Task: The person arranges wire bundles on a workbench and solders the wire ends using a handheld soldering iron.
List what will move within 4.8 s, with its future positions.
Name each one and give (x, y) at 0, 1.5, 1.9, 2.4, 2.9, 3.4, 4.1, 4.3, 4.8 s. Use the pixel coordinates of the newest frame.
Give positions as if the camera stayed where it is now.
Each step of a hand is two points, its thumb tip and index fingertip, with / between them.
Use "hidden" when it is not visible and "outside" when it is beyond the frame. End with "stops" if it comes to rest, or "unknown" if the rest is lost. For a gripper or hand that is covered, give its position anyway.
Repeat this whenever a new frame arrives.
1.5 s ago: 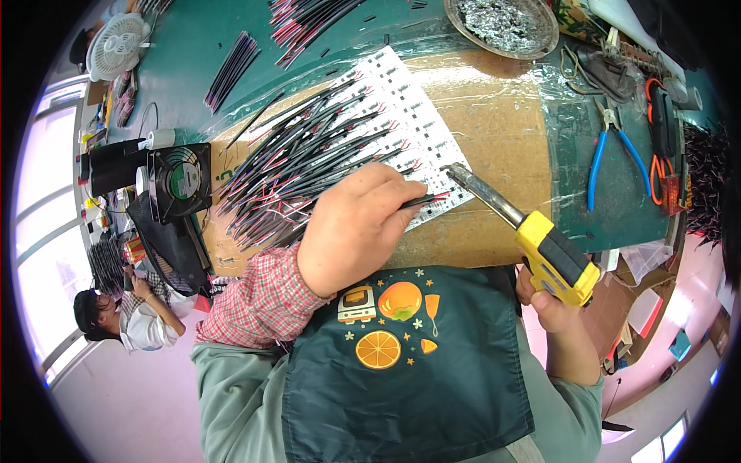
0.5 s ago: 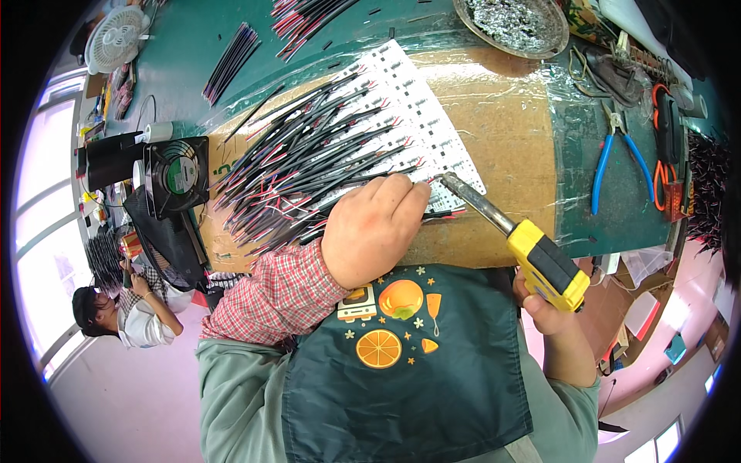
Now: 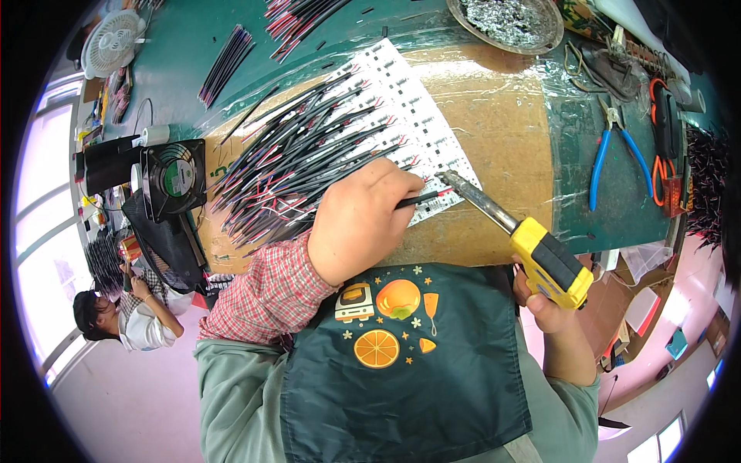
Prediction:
yellow soldering gun: (537, 249) (535, 261) (541, 268) (556, 283) (547, 285) (534, 276) (539, 275) stops
red-tipped black wires: (415, 200) (407, 193) (409, 198) (393, 196) (438, 237) (436, 230) (428, 210) stops
left hand: (406, 201)/(414, 187) (419, 203)/(416, 194) (421, 212)/(418, 198) (424, 220)/(423, 205) (427, 251)/(442, 236) (419, 242)/(434, 226) (427, 227)/(428, 216) stops
right hand: (522, 305)/(519, 252) (520, 311)/(520, 282) (522, 318)/(522, 293) (538, 334)/(536, 322) (531, 330)/(532, 310) (520, 321)/(524, 302) stops

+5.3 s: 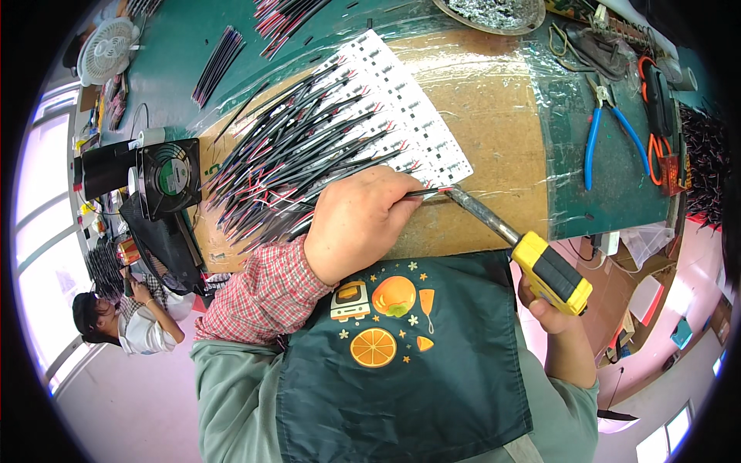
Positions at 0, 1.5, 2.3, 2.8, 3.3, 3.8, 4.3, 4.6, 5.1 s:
yellow soldering gun: (537, 260) (601, 38) (604, 13) (622, 35) (618, 45) (584, 25) outside outside outside
red-tipped black wires: (415, 193) (358, 232) stops
bunch of purple-tipped black wires: (213, 65) hidden (155, 46) (153, 37) (138, 43) (213, 13) (255, 17) (258, 26) (260, 30)
left hand: (414, 203)/(413, 190) (167, 26)/(168, 16) (136, 52)/(136, 46) (135, 47)/(135, 49) (136, 52)/(134, 58) (185, 2)/outside outside (240, 3)/(237, 1) (238, 12)/(237, 12)
right hand: (521, 305)/(528, 290) (641, 146)/(524, 68) (673, 176)/(513, 55) (668, 179)/(531, 66) (654, 172)/(540, 73) (625, 145)/(523, 70) outside outside outside/(325, 10)

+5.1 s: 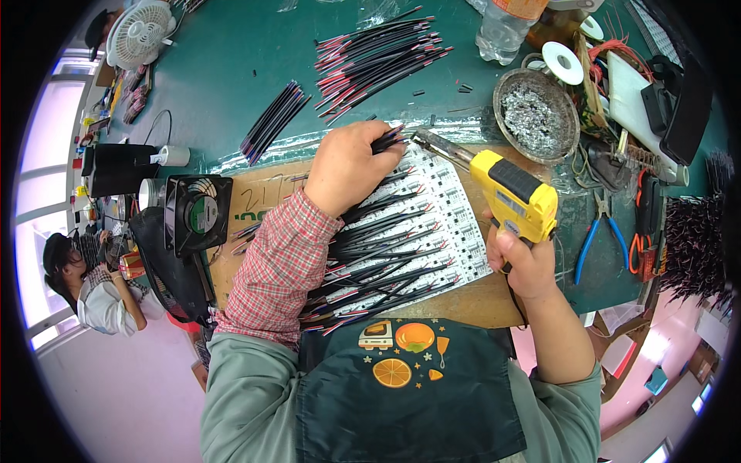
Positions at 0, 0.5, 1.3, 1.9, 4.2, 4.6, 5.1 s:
yellow soldering gun: (501, 185) (501, 186) (507, 194) (507, 200) (520, 237) (517, 237) (529, 245)
bunch of purple-tipped black wires: (380, 142) (383, 142) (386, 143) (388, 145) (413, 176) (413, 177) (414, 184)
left hand: (398, 150)/(390, 141) (398, 150)/(390, 141) (405, 153)/(395, 146) (407, 156)/(398, 147) (427, 185)/(413, 173) (428, 190)/(416, 177) (429, 194)/(417, 182)
right hand: (499, 234)/(488, 212) (496, 237)/(490, 218) (505, 244)/(497, 227) (502, 252)/(496, 234) (508, 286)/(508, 266) (506, 288)/(506, 264) (517, 294)/(514, 255)

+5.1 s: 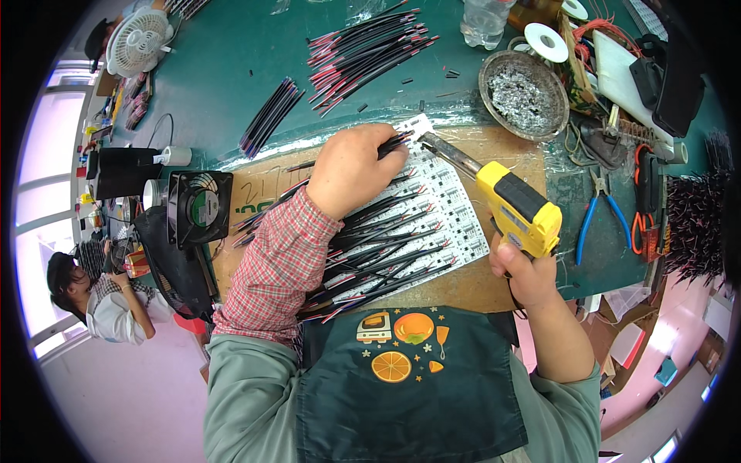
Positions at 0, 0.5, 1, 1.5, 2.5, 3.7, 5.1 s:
yellow soldering gun: (507, 198) (520, 210) (514, 214) (507, 212) (511, 220) (529, 242) (521, 247)
bunch of purple-tipped black wires: (387, 146) (387, 126) (412, 162) (410, 162) (407, 164) (434, 188) (426, 191)
left hand: (401, 153)/(390, 144) (392, 134)/(390, 126) (417, 171)/(407, 162) (418, 171)/(405, 163) (417, 174)/(411, 165) (443, 197)/(435, 185) (438, 200)/(429, 188)
right hand: (498, 247)/(495, 212) (506, 264)/(507, 233) (504, 263)/(504, 237) (500, 261)/(499, 236) (501, 269)/(501, 244) (515, 286)/(518, 266) (509, 292)/(511, 271)

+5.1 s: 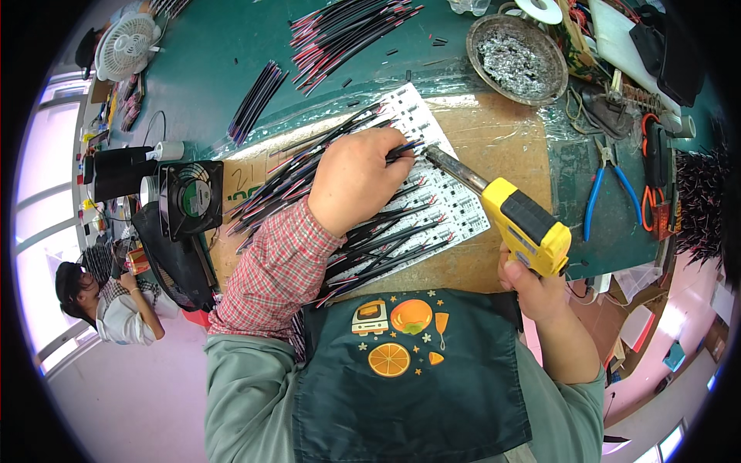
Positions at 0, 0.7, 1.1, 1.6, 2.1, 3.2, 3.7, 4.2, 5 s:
yellow soldering gun: (514, 215) (534, 226) (533, 234) (524, 234) (528, 238) (493, 414) (369, 430) (446, 324) (531, 268)
bunch of purple-tipped black wires: (395, 153) (389, 148) (414, 176) (416, 178) (414, 179) (360, 327) (320, 300) (284, 272) (427, 207)
left hand: (409, 161)/(399, 149) (401, 155)/(394, 142) (422, 182)/(420, 168) (425, 184)/(419, 173) (420, 185)/(415, 174) (357, 340)/(354, 317) (127, 364)/(107, 339) (287, 280)/(282, 268) (429, 212)/(425, 202)
right hand: (502, 268)/(503, 244) (516, 280)/(517, 244) (518, 288)/(519, 253) (510, 285)/(513, 257) (513, 289)/(516, 265) (454, 457)/(477, 398) outside/(359, 401) (428, 377)/(433, 353) (512, 314)/(513, 288)

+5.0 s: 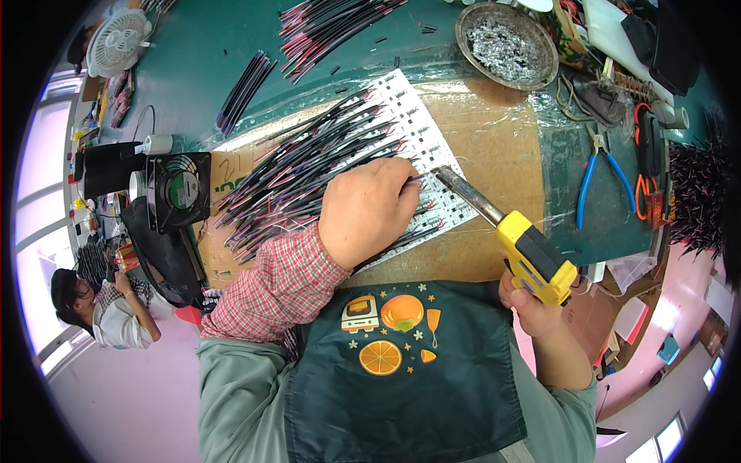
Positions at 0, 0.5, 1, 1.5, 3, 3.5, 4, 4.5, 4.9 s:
yellow soldering gun: (524, 245) (527, 248) (534, 254) (552, 264) (541, 266) (553, 268) (580, 273) (587, 269) (570, 276)
bunch of purple-tipped black wires: (411, 179) (418, 182) (422, 184) (463, 183) (461, 200) hidden hidden hidden hidden
small bunch of purple-tipped black wires: (242, 89) (242, 89) (242, 89) (242, 89) (242, 89) (242, 89) (249, 67) (252, 65) hidden
left hand: (413, 185)/(409, 175) (418, 188)/(415, 179) (422, 191)/(421, 182) (448, 193)/(455, 177) (452, 208)/(451, 204) (453, 214)/(452, 208) (248, 75)/(241, 72) (257, 80)/(248, 81) (438, 216)/(460, 204)
right hand: (506, 294)/(506, 268) (512, 298)/(510, 258) (514, 301)/(516, 277) (533, 306)/(533, 291) (527, 307)/(529, 291) (533, 310)/(533, 296) (562, 330)/(547, 265) (571, 324)/(554, 260) (553, 317)/(551, 306)

